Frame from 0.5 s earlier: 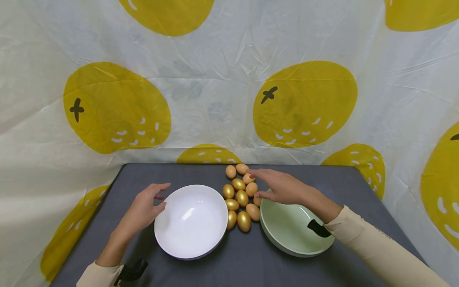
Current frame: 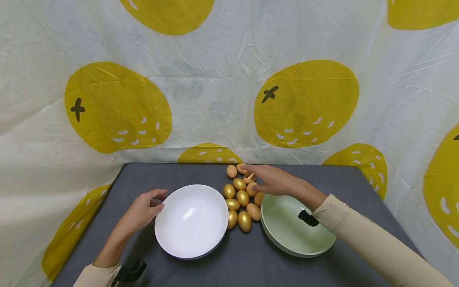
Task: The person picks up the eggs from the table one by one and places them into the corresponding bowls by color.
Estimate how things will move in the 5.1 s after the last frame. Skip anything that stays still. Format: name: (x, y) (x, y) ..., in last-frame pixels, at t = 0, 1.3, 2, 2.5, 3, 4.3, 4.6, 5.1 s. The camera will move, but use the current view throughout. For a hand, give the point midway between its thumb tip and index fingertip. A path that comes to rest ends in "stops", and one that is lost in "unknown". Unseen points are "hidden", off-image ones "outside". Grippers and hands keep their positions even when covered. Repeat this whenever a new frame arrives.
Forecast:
right hand: (250, 179) (244, 178) (242, 182) (239, 183) (239, 179) (243, 179) (243, 181) (241, 187)

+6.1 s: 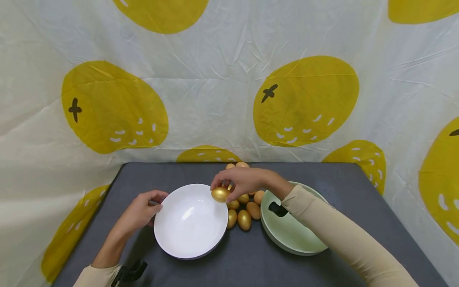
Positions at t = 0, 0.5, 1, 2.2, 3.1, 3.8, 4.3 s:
golden egg: (221, 195) (213, 201) (208, 209) (204, 225) (195, 240) stops
right hand: (223, 197) (216, 203) (212, 210) (208, 226) (209, 226) (214, 205) (219, 195)

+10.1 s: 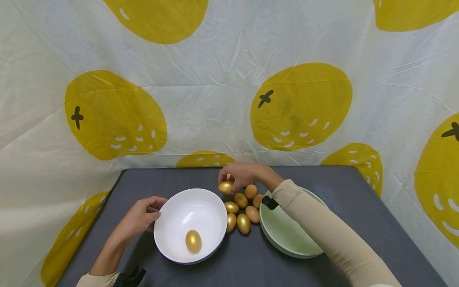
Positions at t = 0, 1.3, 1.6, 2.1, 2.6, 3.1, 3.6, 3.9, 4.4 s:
golden egg: (227, 187) (222, 192) (221, 195) (217, 203) (214, 212) (212, 220) (210, 226) (208, 228) (209, 232)
right hand: (230, 190) (225, 195) (224, 199) (221, 206) (218, 216) (216, 223) (214, 229) (213, 230) (213, 232)

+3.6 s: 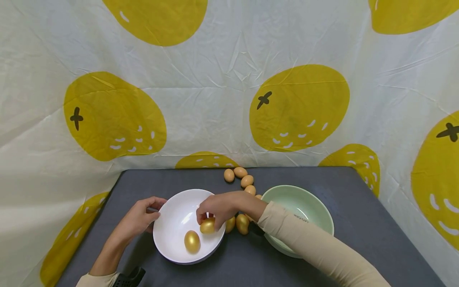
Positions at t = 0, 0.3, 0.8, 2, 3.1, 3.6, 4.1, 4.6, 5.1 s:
golden egg: (209, 226) (208, 229) (208, 232) (204, 234) stops
golden egg: (240, 202) (240, 202) (240, 202) (240, 202) (240, 202) (239, 200) (237, 197) (236, 194) (234, 194)
right hand: (213, 229) (212, 231) (212, 232) (220, 203) (238, 197) (240, 198) (241, 195) (237, 195) (236, 195)

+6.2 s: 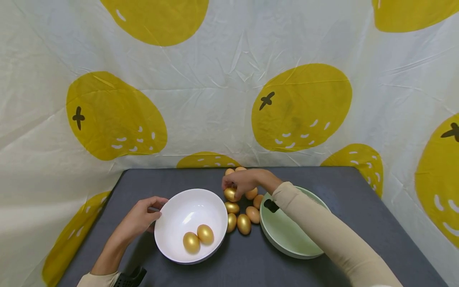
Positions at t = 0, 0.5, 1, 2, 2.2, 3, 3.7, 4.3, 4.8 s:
golden egg: (232, 195) (231, 195) (230, 195) (222, 205) (221, 208) (213, 215) (209, 218) (210, 220) (209, 226)
right hand: (234, 196) (234, 197) (232, 198) (226, 208) (224, 211) (215, 219) (211, 220) stops

